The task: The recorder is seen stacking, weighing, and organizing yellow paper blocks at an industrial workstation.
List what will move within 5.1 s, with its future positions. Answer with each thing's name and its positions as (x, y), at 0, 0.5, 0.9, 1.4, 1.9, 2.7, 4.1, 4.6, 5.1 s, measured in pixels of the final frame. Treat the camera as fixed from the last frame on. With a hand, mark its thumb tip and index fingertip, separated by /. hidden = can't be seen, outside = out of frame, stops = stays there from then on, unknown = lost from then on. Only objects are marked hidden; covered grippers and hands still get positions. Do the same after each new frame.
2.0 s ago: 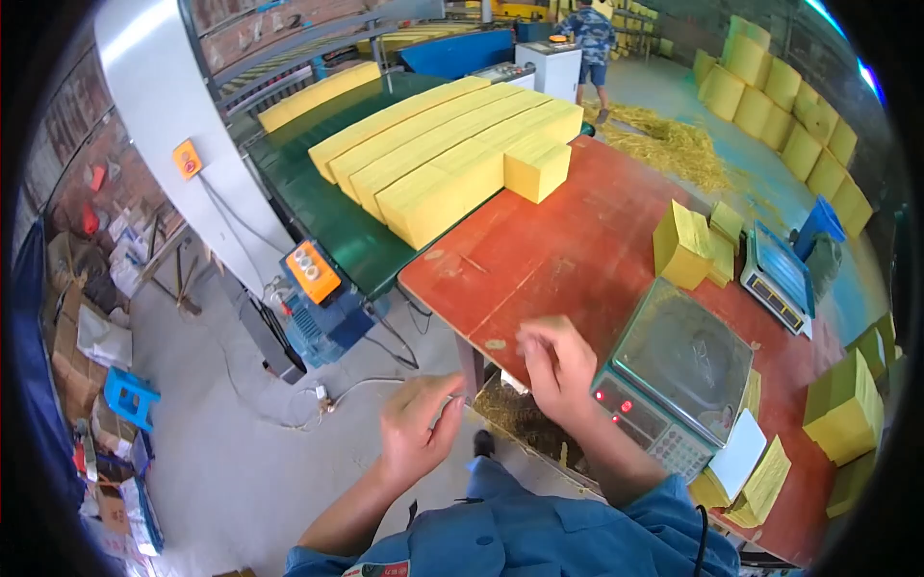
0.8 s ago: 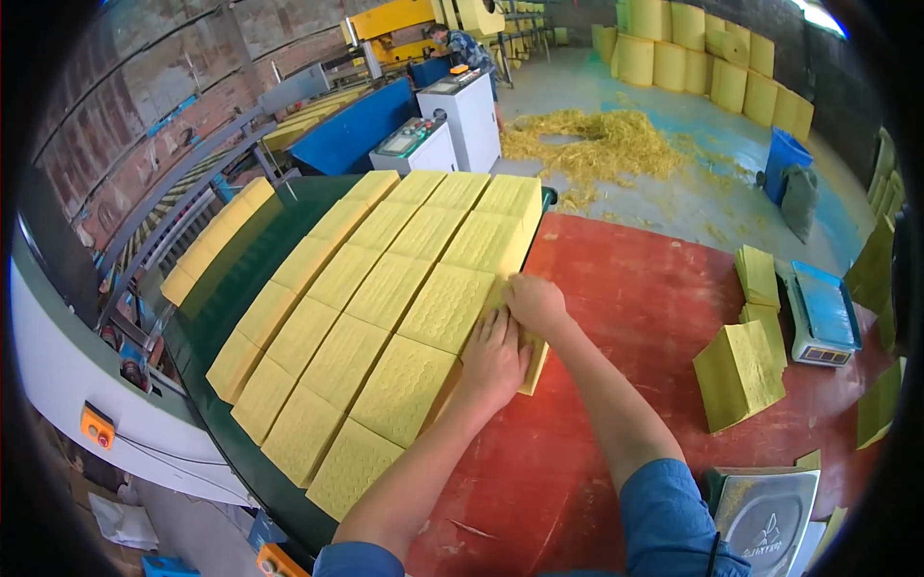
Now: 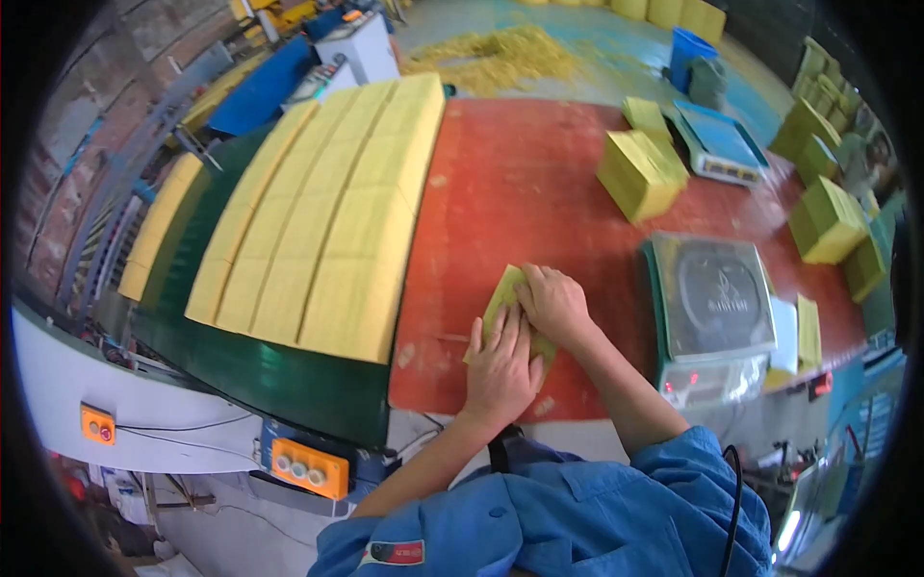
yellow paper block: (517, 317) (548, 364) (569, 413) (734, 276) stops
yellow paper block: (351, 310) (351, 310) (351, 310) (351, 310) (351, 310) (358, 316) (385, 325) (528, 384) (567, 405)
left hand: (540, 358)/(524, 315) (543, 402)/(543, 359) (545, 441)/(541, 403) (705, 290)/(719, 277) (580, 402)/(607, 371) (345, 315)/(325, 302) (355, 322)/(353, 323) (508, 381)/(495, 366) (541, 403)/(504, 359)
right hand: (522, 286)/(532, 279) (569, 422)/(556, 414) (615, 442)/(597, 427) (760, 288)/(761, 263) (722, 344)/(722, 314) (359, 292)/(349, 273) (446, 311)/(441, 302) (582, 386)/(580, 374) (645, 400)/(648, 379)

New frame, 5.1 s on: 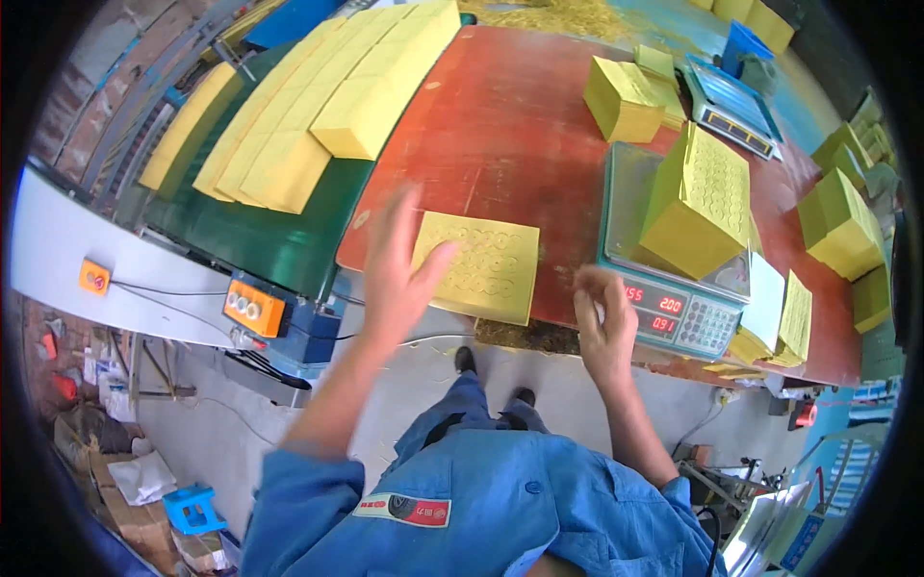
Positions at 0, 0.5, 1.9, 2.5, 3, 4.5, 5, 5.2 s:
yellow paper block: (697, 202) (697, 202) (697, 202) (697, 202) (679, 245) (697, 207) stops
yellow paper block: (478, 267) (474, 284) (733, 146) (733, 153) (732, 159) (745, 143) stops
left hand: (449, 256)/(420, 203) (416, 311)/(433, 294) (724, 80)/(714, 105) (717, 84)/(715, 107) (674, 158)/(674, 152) (640, 291)/(656, 267) (636, 310)/(660, 284) (661, 285)/(678, 267)
right hand: (575, 296)/(581, 273) (509, 284)/(521, 270) (758, 188)/(739, 182) (753, 193)/(733, 188) (755, 213)/(739, 194) (747, 351)/(743, 312) (744, 372)/(741, 331) (749, 354)/(744, 315)

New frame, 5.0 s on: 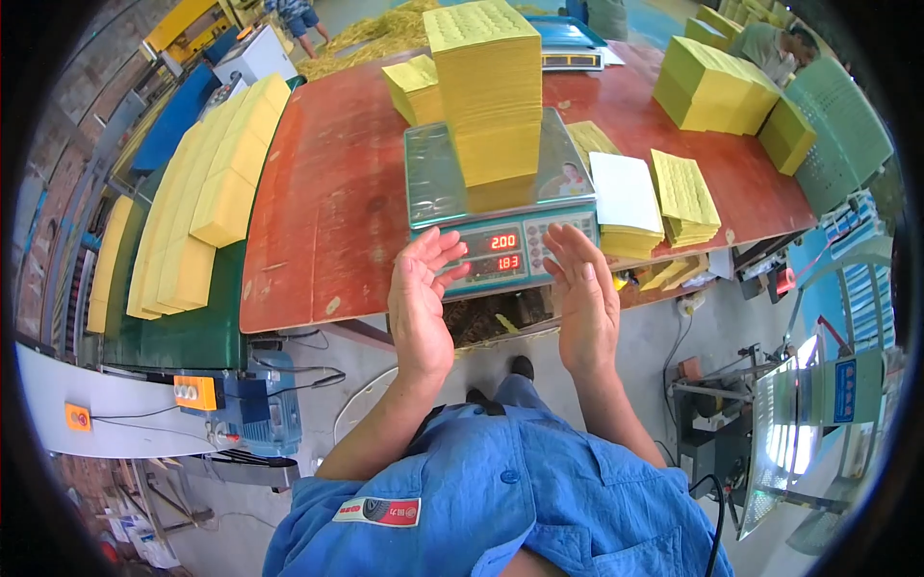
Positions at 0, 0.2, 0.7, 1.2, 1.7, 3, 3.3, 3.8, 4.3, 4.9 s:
thin bunch of yellow paper sheets: hidden hidden (478, 16) (476, 10) (521, 75) (673, 192) (677, 184) (679, 194) (690, 194) (690, 194)
left hand: (401, 260)/(438, 229) (411, 228)/(441, 205) (465, 66)/(464, 41) (458, 56)/(458, 53) (513, 160)/(506, 134) (648, 189)/(639, 165) (662, 187)/(649, 169) (669, 219)/(654, 184) (693, 219)/(687, 188) (553, 197)/(559, 175)
right hand: (587, 264)/(567, 229) (581, 245)/(562, 212) (574, 87)/(561, 58) (535, 57)/(529, 36) (574, 133)/(565, 112) (695, 218)/(691, 207) (700, 210)/(697, 199) (703, 201)/(696, 191) (711, 195)/(710, 180) (613, 201)/(603, 166)

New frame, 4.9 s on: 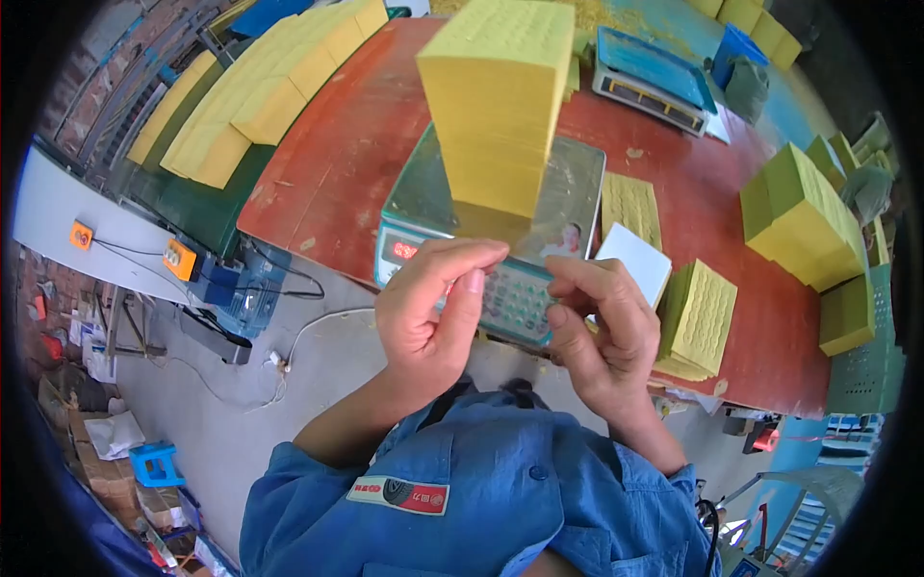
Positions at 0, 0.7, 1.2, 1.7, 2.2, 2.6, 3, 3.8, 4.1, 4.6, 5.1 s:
yellow paper block: (495, 173) (506, 186) (452, 257) (452, 251) (450, 276) (577, 328) (690, 356) (786, 377) (794, 381) (818, 339) (825, 331)
yellow paper block: (495, 79) (525, 78) (481, 144) (480, 143) (483, 159) (573, 194) (772, 350) (821, 339) (834, 343) (844, 308) (849, 296)
left hand: (471, 275)/(494, 253) (461, 26)/(489, 38) (443, 82)/(482, 105) (458, 76)/(477, 102) (431, 116)/(461, 147) (478, 143)/(525, 169) (786, 357)/(775, 339) (830, 335)/(852, 299) (799, 379)/(832, 363) (817, 324)/(848, 319) (825, 312)/(853, 307)
right hand: (554, 309)/(556, 267) (576, 113)/(569, 108) (557, 191)/(563, 173) (513, 277)/(506, 267) (510, 281)/(494, 269) (595, 341)/(582, 320) (735, 419)/(731, 399) (786, 383)/(785, 376) (746, 391)/(758, 382) (785, 340)/(791, 333) (791, 327)/(801, 322)

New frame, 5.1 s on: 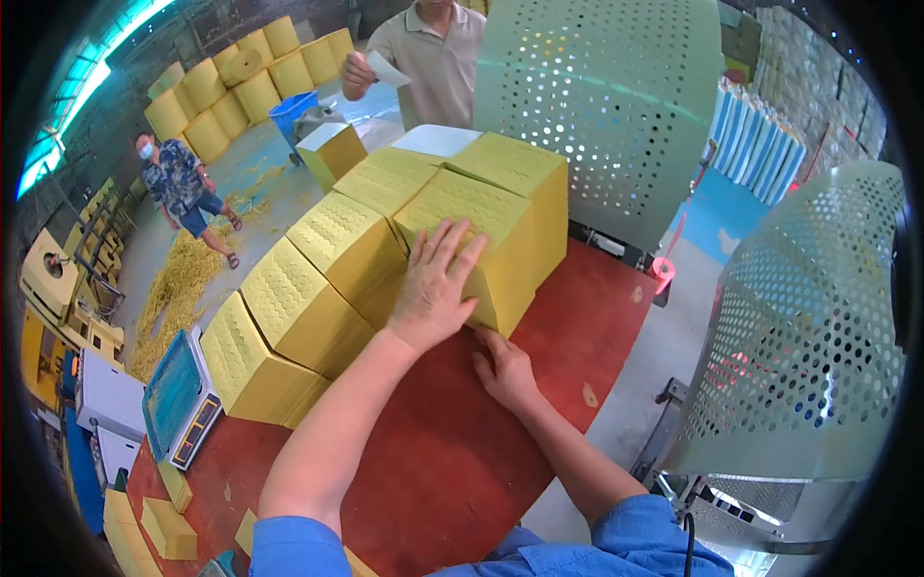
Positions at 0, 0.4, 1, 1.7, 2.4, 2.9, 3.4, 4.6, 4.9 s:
left hand: (471, 298)/(482, 235) (481, 394)/(495, 331) unknown
right hand: (478, 356)/(481, 332) (480, 352)/(478, 337) outside unknown

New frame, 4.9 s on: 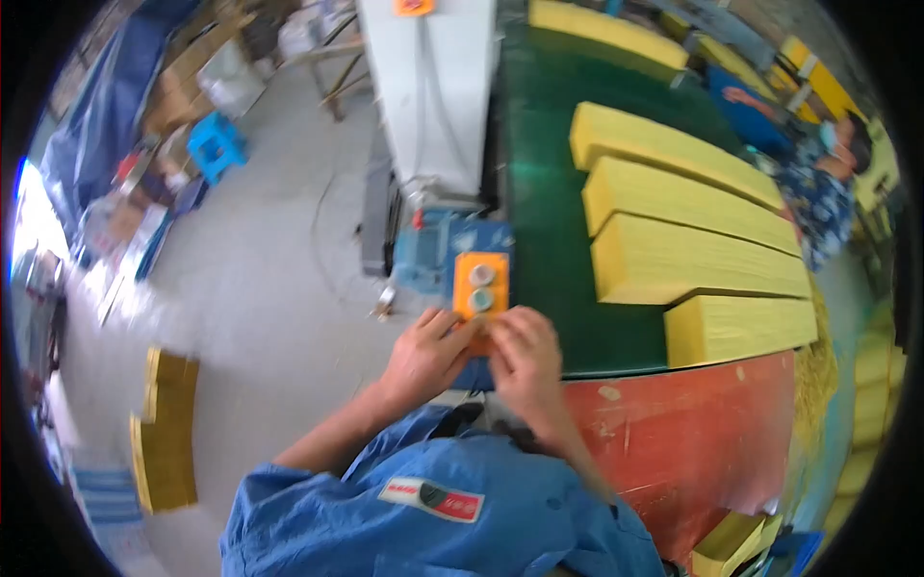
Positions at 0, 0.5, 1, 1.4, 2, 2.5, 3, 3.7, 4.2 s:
yellow paper block: (699, 332) (699, 332) (699, 332) (699, 332) (699, 332) (699, 332) (699, 332) (699, 332) (694, 455)
left hand: (463, 352)/(474, 327) (440, 337)/(436, 327) (439, 331)/(433, 315) (447, 331)/(437, 317) (445, 320)/(436, 306) (448, 334)/(445, 328) (468, 353)/(476, 340) (674, 515)/(677, 517) (728, 449)/(735, 441)
right hand: (497, 348)/(494, 323) (452, 333)/(458, 314) (455, 323)/(464, 308) (455, 315)/(461, 305) (454, 315)/(461, 308) (461, 328)/(469, 305) (476, 357)/(492, 323) (669, 508)/(696, 504) (718, 477)/(731, 474)

